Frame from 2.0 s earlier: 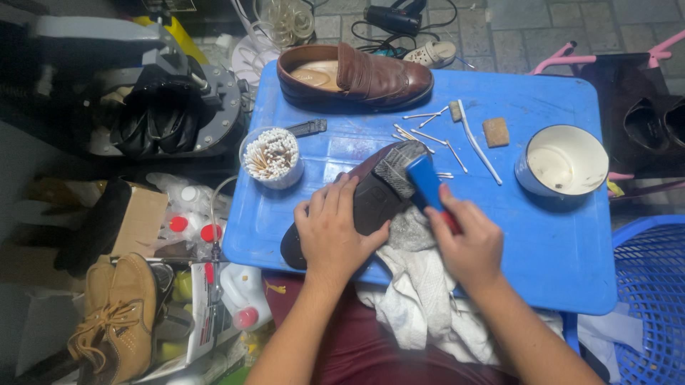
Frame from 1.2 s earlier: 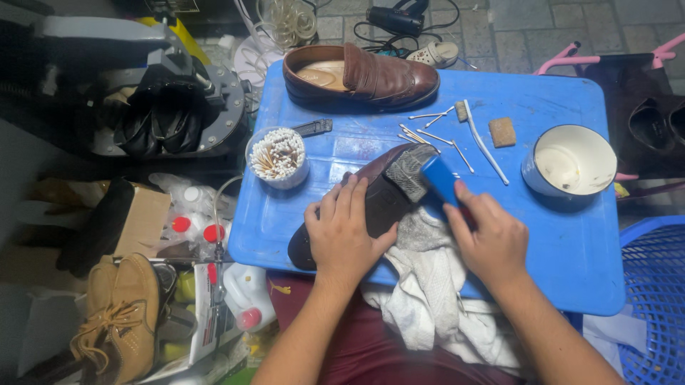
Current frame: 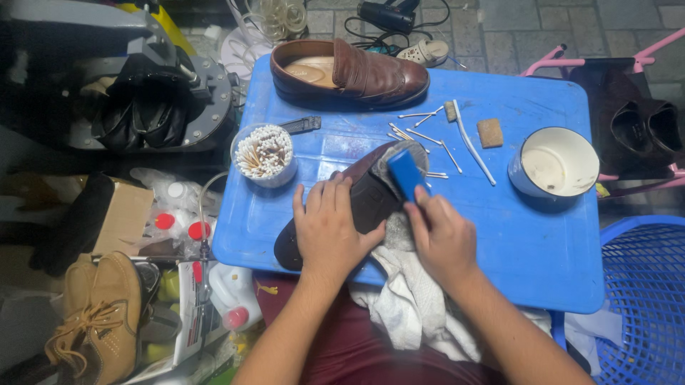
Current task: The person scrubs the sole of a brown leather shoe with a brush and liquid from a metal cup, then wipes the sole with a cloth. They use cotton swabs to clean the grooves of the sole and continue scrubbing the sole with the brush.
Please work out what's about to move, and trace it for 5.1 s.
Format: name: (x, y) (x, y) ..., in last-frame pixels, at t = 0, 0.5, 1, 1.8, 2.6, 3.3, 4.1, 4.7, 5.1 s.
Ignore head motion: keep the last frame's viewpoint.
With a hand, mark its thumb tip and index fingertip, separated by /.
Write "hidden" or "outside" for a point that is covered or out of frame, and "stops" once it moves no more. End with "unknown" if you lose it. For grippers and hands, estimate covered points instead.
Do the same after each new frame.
blue and red scrub brush: (411, 182) (422, 185) (411, 182) (418, 189) (395, 188) (407, 190) (420, 171) (451, 198) (578, 156)
right hand: (412, 207)/(419, 195) (421, 202)/(433, 174) (408, 205)/(418, 180) (417, 205)/(433, 181) (403, 208)/(411, 182) (411, 211)/(422, 184) (414, 193)/(424, 166) (457, 217)/(465, 187) (571, 175)/(589, 152)

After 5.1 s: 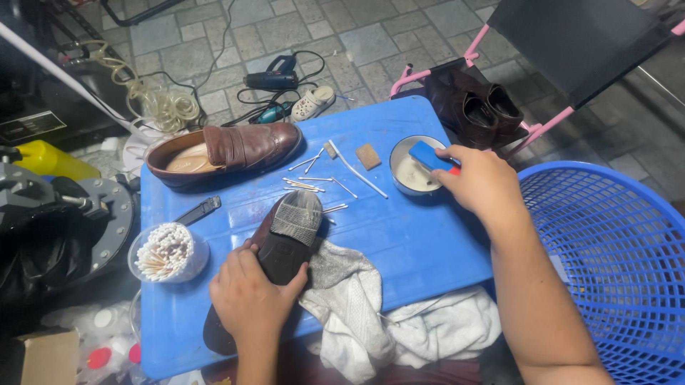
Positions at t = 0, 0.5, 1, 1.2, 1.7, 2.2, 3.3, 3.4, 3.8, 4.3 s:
blue and red scrub brush: (433, 159) (426, 158) (314, 246) (315, 225) (314, 212) (302, 229) (310, 234) (327, 207) (301, 237) (306, 215)
brown leather shoe with black sole: (272, 264) (270, 263) (263, 271) (262, 270) (262, 271) (263, 268) (263, 266) stops
left hand: (302, 264)/(255, 248) (303, 263)/(255, 247) (299, 273)/(248, 237) stops
right hand: (434, 177)/(441, 153) (428, 179)/(436, 155) (323, 265)/(322, 238) (322, 245)/(325, 222) (318, 232)/(322, 208) (309, 246)/(309, 224) (317, 254)/(318, 229) (329, 227)/(337, 205) (304, 256)/(306, 230) (309, 232)/(313, 210)

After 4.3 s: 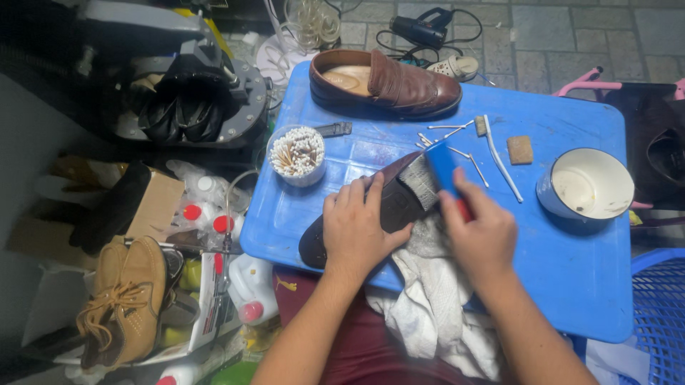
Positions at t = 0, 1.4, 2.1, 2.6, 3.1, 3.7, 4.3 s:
blue and red scrub brush: (446, 176) (463, 187) (451, 195) (464, 182) (421, 189) (439, 193) (448, 188)
right hand: (443, 195)/(456, 175) (459, 204)/(473, 185) (444, 215)/(459, 196) (458, 199)/(471, 181) (423, 211)/(432, 186) (437, 213)/(448, 191) (446, 209)/(457, 190)

